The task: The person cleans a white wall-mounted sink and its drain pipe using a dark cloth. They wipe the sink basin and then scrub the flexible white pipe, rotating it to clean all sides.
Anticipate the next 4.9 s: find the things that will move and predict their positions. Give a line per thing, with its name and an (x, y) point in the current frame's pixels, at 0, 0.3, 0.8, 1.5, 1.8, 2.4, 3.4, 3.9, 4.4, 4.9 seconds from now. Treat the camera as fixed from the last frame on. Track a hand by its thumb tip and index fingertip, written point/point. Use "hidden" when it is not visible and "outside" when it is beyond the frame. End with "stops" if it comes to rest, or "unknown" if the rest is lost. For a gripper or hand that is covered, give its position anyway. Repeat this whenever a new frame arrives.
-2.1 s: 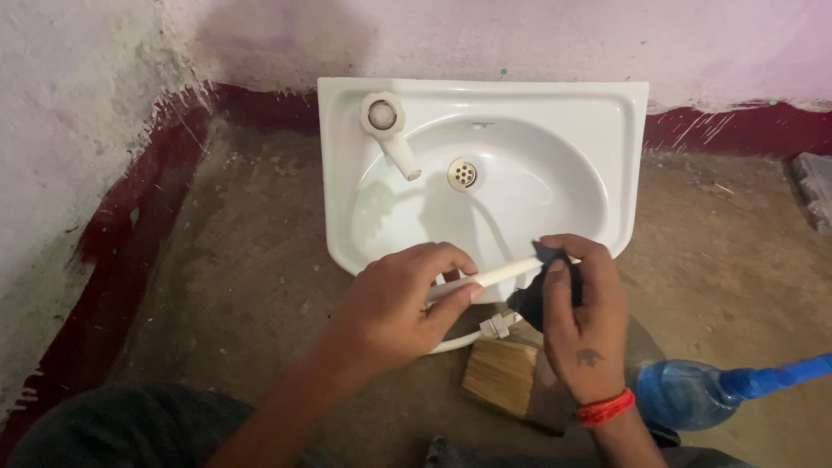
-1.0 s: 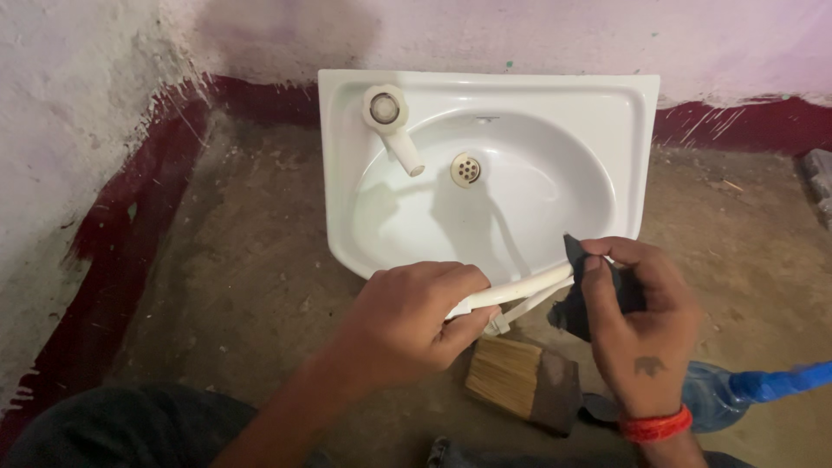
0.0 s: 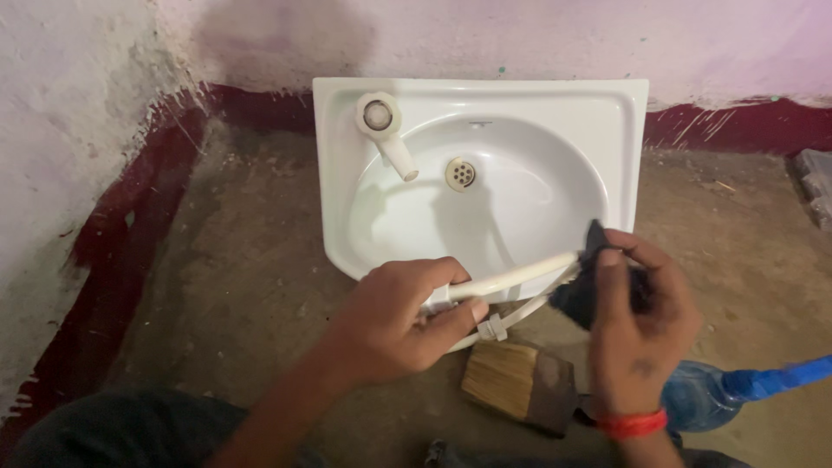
white flexible pipe: (514, 278) (549, 267) (519, 280) (523, 289) (526, 256) (506, 280) (494, 273) (512, 246) (514, 271) (509, 276)
dark cloth: (590, 283) (471, 319) (571, 280) (567, 289) (570, 292) (534, 283) (520, 297) (578, 290) (563, 285) (545, 300)
left hand: (479, 305)/(470, 304) (461, 276)/(461, 311) (467, 275)/(473, 316) (481, 289)/(463, 326) (459, 273)/(449, 313) (492, 305)/(491, 302) (464, 265)/(460, 304) (440, 252)/(436, 296) (464, 264)/(453, 300) (472, 272)/(446, 301)
right hand: (608, 260)/(609, 244) (483, 312)/(474, 296) (589, 253)/(586, 237) (586, 257)/(577, 241) (589, 255)/(571, 246) (557, 258)/(554, 248) (533, 275)/(531, 257) (605, 251)/(587, 243) (581, 261)/(578, 247) (569, 270)/(558, 261)

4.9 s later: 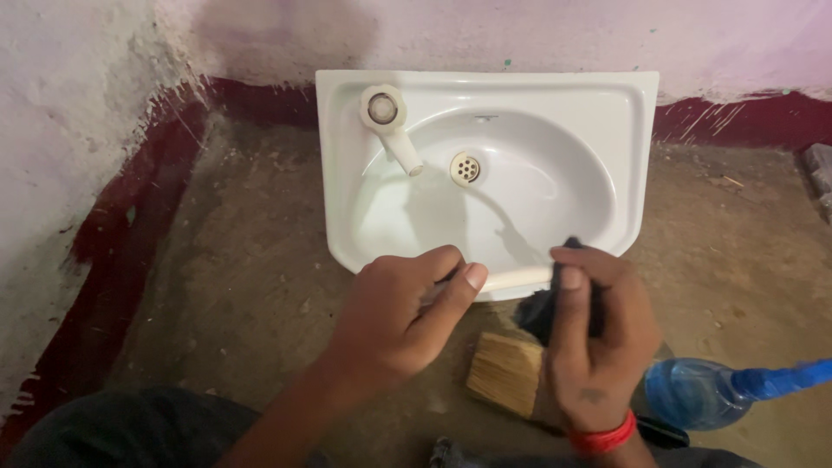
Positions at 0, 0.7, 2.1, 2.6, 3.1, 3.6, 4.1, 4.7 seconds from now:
white flexible pipe: (515, 277) (505, 280) (491, 284) (501, 266) (501, 283) (482, 267) (466, 286) (450, 274)
dark cloth: (551, 302) (528, 309) (537, 299) (614, 285) (527, 297) (550, 298) (492, 296) (617, 306)
left hand: (477, 273)/(450, 302) (473, 271)/(453, 300) (462, 266)/(446, 310) (430, 253)/(430, 298) (479, 263)/(460, 278) (441, 248)/(421, 284) (452, 261)/(440, 297) (374, 253)/(380, 282)
right hand: (575, 271)/(564, 262) (545, 276)/(538, 262) (515, 299)/(524, 266) (621, 265)/(631, 248) (517, 294)/(523, 270) (540, 280)/(546, 247) (484, 300)/(485, 266) (644, 283)/(658, 260)

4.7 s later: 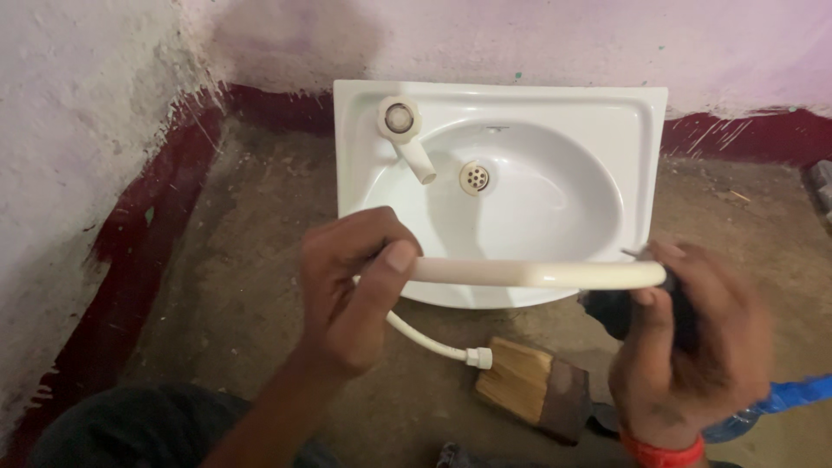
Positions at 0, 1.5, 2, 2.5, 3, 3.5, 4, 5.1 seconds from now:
white flexible pipe: (468, 272) (454, 281) (455, 281) (454, 281) (483, 285) (457, 298) (453, 292) (445, 297)
dark cloth: (627, 307) (542, 318) (522, 320) (553, 322) (543, 330) (558, 318) (533, 319) (524, 319)
left hand: (397, 250)/(399, 278) (484, 284)/(458, 289) (486, 282)/(460, 287) (484, 283)/(458, 286) (474, 286)/(467, 285) (498, 317)/(501, 284) (491, 303)/(489, 274) (499, 306)/(477, 277)
right hand: (653, 286)/(667, 264) (550, 287)/(542, 267) (530, 295)/(525, 265) (583, 269)/(542, 265) (558, 291)/(549, 268) (572, 291)/(585, 240) (533, 289)/(538, 270) (532, 288)/(543, 257)

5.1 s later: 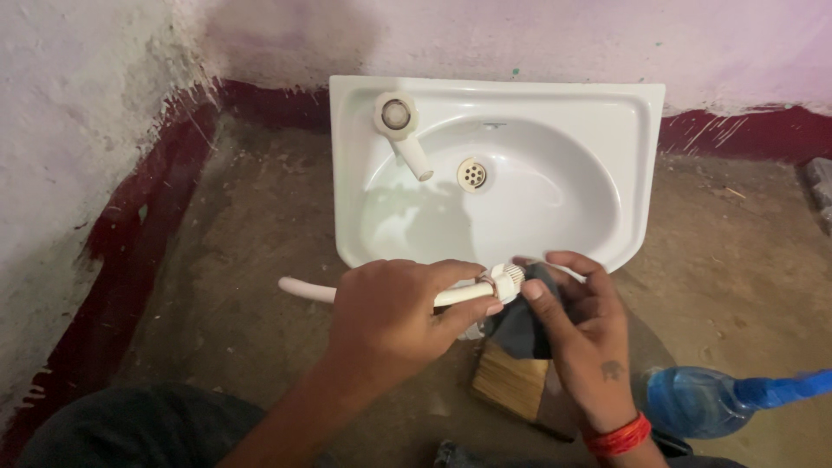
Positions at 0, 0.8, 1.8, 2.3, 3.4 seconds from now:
left hand: (502, 307)/(479, 278) (503, 313)/(489, 277) (510, 326)/(481, 291) (504, 314)/(490, 286) (486, 300)/(463, 265)
right hand: (534, 288)/(545, 257) (537, 289)/(540, 273) (542, 295)/(537, 273) (539, 293)/(538, 275) (525, 301)/(526, 284)

